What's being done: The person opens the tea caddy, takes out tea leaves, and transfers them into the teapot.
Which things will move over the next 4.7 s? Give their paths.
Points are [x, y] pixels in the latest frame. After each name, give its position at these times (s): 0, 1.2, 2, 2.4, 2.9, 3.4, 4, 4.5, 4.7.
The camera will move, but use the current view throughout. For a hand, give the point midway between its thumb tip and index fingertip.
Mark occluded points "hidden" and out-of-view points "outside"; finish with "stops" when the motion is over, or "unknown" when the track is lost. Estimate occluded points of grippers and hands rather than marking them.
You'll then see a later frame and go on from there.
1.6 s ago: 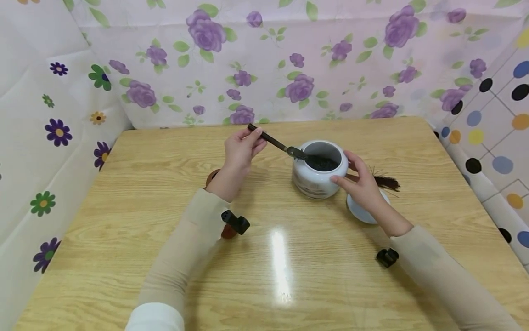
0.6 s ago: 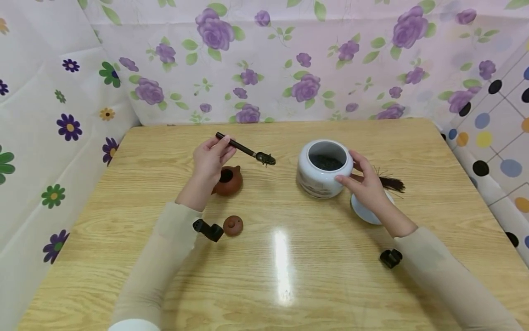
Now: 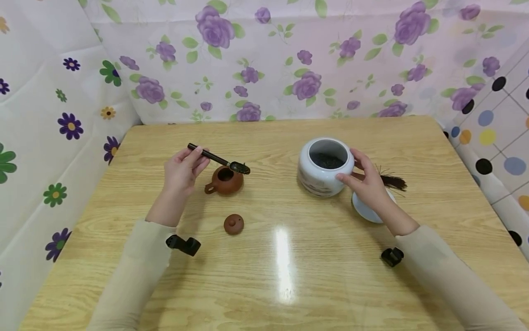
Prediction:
dark wooden tea scoop: [219, 160] [200, 165] [206, 164] [211, 163] [216, 164] [213, 161] [220, 146] [247, 135] [257, 132]
left hand: [201, 148] [183, 155] [194, 150] [203, 148] [211, 155] [206, 151] [207, 134] [232, 122] [243, 119]

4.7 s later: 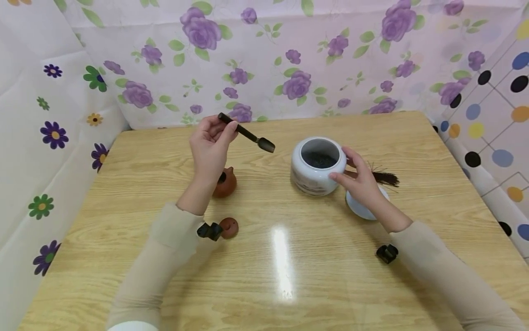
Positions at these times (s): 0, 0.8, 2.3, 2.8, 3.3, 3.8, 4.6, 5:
dark wooden tea scoop: [247, 134] [300, 136] [302, 150] [300, 148] [295, 145] [287, 144] [253, 146] [237, 149]
left hand: [232, 122] [292, 122] [292, 138] [286, 136] [280, 132] [267, 130] [233, 134] [217, 138]

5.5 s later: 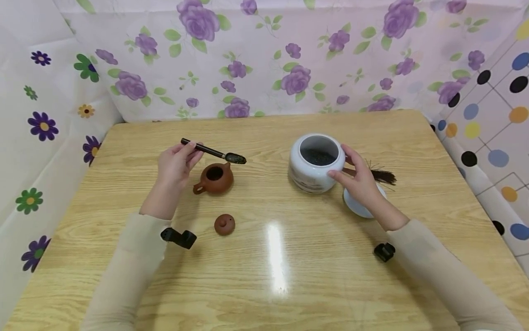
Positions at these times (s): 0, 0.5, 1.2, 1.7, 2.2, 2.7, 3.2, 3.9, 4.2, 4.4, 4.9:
dark wooden tea scoop: [213, 153] [194, 158] [192, 160] [206, 160] [205, 162] [188, 163] [178, 179] [183, 203] [185, 206] [186, 208] [180, 213]
left hand: [195, 143] [174, 149] [175, 148] [190, 146] [187, 145] [164, 146] [154, 161] [168, 182] [171, 187] stops

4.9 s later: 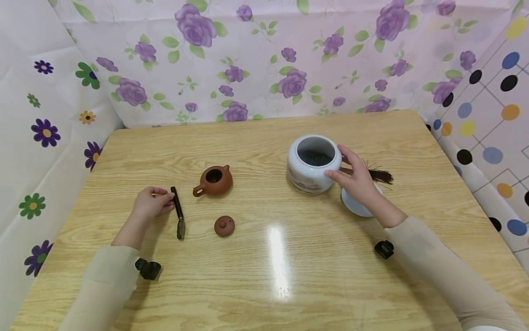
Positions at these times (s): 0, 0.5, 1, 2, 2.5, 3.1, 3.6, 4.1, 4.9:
small brown clay teapot lid: [224, 225] [224, 225] [224, 225] [224, 225] [224, 225] [224, 225] [222, 227] [220, 229] [225, 206]
left hand: [172, 192] [169, 180] [180, 171] [207, 178] stops
right hand: [327, 159] [322, 158] [292, 168] [242, 199] [231, 206] [219, 220] [219, 226] [217, 228] [221, 205]

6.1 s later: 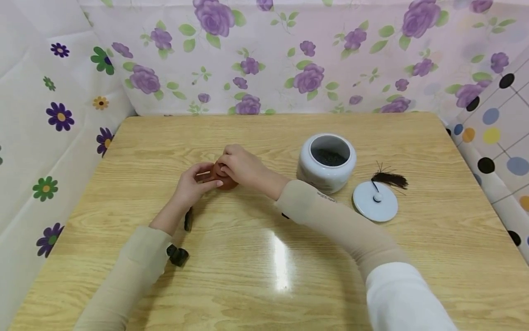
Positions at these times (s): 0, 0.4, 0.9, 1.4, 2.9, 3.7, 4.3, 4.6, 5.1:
left hand: [216, 171] [216, 172] [216, 172] [216, 172] [240, 156] [274, 155] [294, 159] [298, 160] [306, 160]
right hand: [218, 166] [218, 168] [217, 167] [216, 168] [279, 159] [335, 174] [354, 185] [362, 192] [368, 197]

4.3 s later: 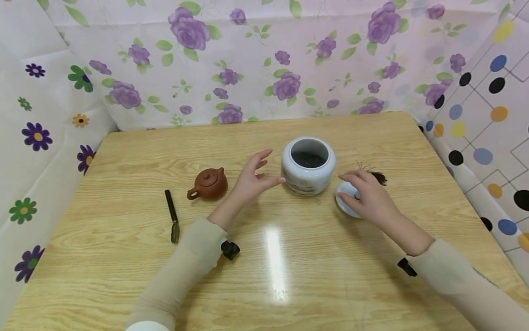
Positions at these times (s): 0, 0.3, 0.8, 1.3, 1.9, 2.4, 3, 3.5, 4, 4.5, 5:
white tea caddy lid with tassel: [351, 200] [351, 200] [351, 200] [356, 198] [356, 198] [356, 199] [355, 197] [356, 189] [358, 167] [335, 152] [312, 145]
left hand: [275, 163] [279, 164] [286, 164] stops
right hand: [334, 185] [342, 191] [348, 195] [351, 194] [352, 196] [350, 194] [348, 192] [351, 181] [354, 160] [333, 145] [311, 141]

